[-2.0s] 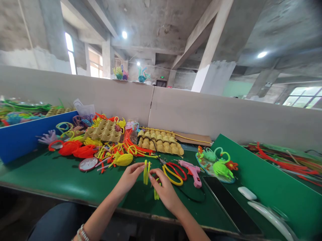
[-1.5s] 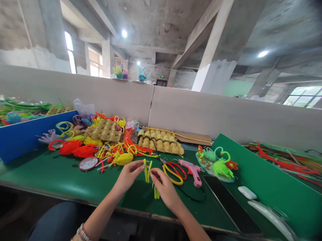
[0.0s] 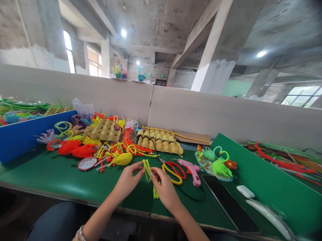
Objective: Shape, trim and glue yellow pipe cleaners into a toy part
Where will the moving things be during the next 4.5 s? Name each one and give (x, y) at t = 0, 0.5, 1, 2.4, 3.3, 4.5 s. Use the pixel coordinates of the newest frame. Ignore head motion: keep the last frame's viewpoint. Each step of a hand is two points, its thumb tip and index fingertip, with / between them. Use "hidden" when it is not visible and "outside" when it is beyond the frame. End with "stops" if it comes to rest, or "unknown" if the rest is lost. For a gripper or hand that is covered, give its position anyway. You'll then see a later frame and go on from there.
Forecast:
left hand: (146, 169)/(146, 162) (146, 169)/(147, 162) (146, 170)/(148, 163) (145, 175)/(148, 167) (145, 170)/(147, 166) (144, 173)/(150, 168)

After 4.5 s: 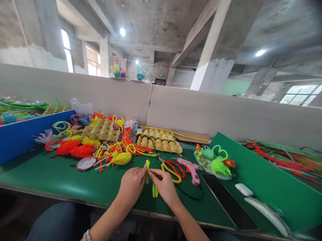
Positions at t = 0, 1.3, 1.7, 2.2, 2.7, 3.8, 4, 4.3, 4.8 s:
left hand: (143, 173)/(149, 167) (144, 173)/(147, 168) (143, 172)/(145, 166) (144, 169)/(145, 165) (143, 163)/(144, 159) (143, 164)/(145, 165) stops

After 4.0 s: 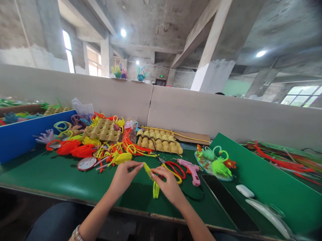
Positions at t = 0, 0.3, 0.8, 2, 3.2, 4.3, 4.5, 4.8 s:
left hand: (143, 165)/(145, 165) (143, 164)/(145, 162) (144, 165)/(145, 163) (144, 164)/(146, 163) (144, 166)/(141, 176) (145, 169)/(142, 178) (145, 167)/(142, 176) (142, 164)/(138, 173)
right hand: (152, 173)/(147, 172) (151, 174)/(146, 173) (151, 175)/(146, 173) (151, 175)/(147, 173) (153, 173)/(151, 175) (154, 174)/(151, 174) (154, 174)/(151, 174) (156, 169)/(154, 173)

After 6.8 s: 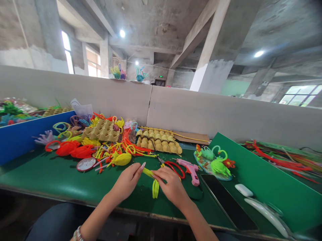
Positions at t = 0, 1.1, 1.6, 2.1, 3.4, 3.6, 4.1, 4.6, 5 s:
right hand: (154, 174)/(149, 174) (155, 175)/(154, 175) (156, 175)/(153, 178) (159, 176)/(154, 180) (152, 177)/(146, 176) (152, 177)/(147, 177) (152, 178)/(148, 181) (152, 178)/(148, 168) (151, 176)/(148, 170)

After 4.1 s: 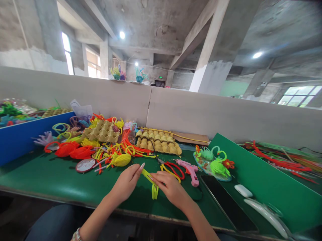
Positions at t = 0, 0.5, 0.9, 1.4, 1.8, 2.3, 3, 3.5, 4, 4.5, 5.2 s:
left hand: (143, 168)/(140, 177) (143, 168)/(141, 177) (143, 167)/(140, 177) (143, 168)/(141, 177) (143, 168)/(140, 177) (143, 167)/(140, 177) (143, 167)/(140, 177) (143, 167)/(140, 176) (140, 164)/(136, 175) (146, 167)/(151, 175) (145, 166)/(148, 174)
right hand: (152, 179)/(148, 181) (151, 179)/(147, 169) (150, 177)/(147, 170) (150, 176)/(147, 172) (149, 176)/(146, 172) (150, 176)/(147, 172) (151, 176)/(147, 173) (151, 176)/(147, 173) (152, 174)/(149, 170) (153, 173)/(150, 167) (152, 175)/(146, 166)

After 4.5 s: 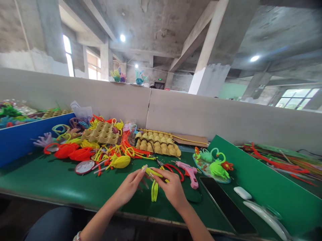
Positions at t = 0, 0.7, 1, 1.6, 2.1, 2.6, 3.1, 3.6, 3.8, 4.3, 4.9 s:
folded yellow pipe cleaner piece: (151, 172) (148, 170) (148, 170) (150, 168) (152, 166) (150, 177) (147, 175) (147, 175) (147, 175) (147, 175) (153, 180)
left hand: (146, 169)/(151, 177) (145, 168)/(148, 175) (146, 169)/(150, 175) (144, 175)/(147, 181) (142, 166)/(146, 171) (146, 170)/(143, 185) (152, 175)/(148, 189) (153, 175)/(154, 188) (149, 171)/(147, 188) (139, 163)/(139, 174) (148, 184)/(152, 180)
right hand: (153, 175)/(150, 169) (151, 177)/(146, 168) (152, 177)/(147, 169) (155, 174)/(149, 167) (156, 172)/(152, 166) (151, 175)/(149, 170) (153, 170)/(152, 179) (154, 174)/(153, 183) (153, 173)/(151, 180) (161, 169)/(161, 176) (172, 164)/(171, 166)

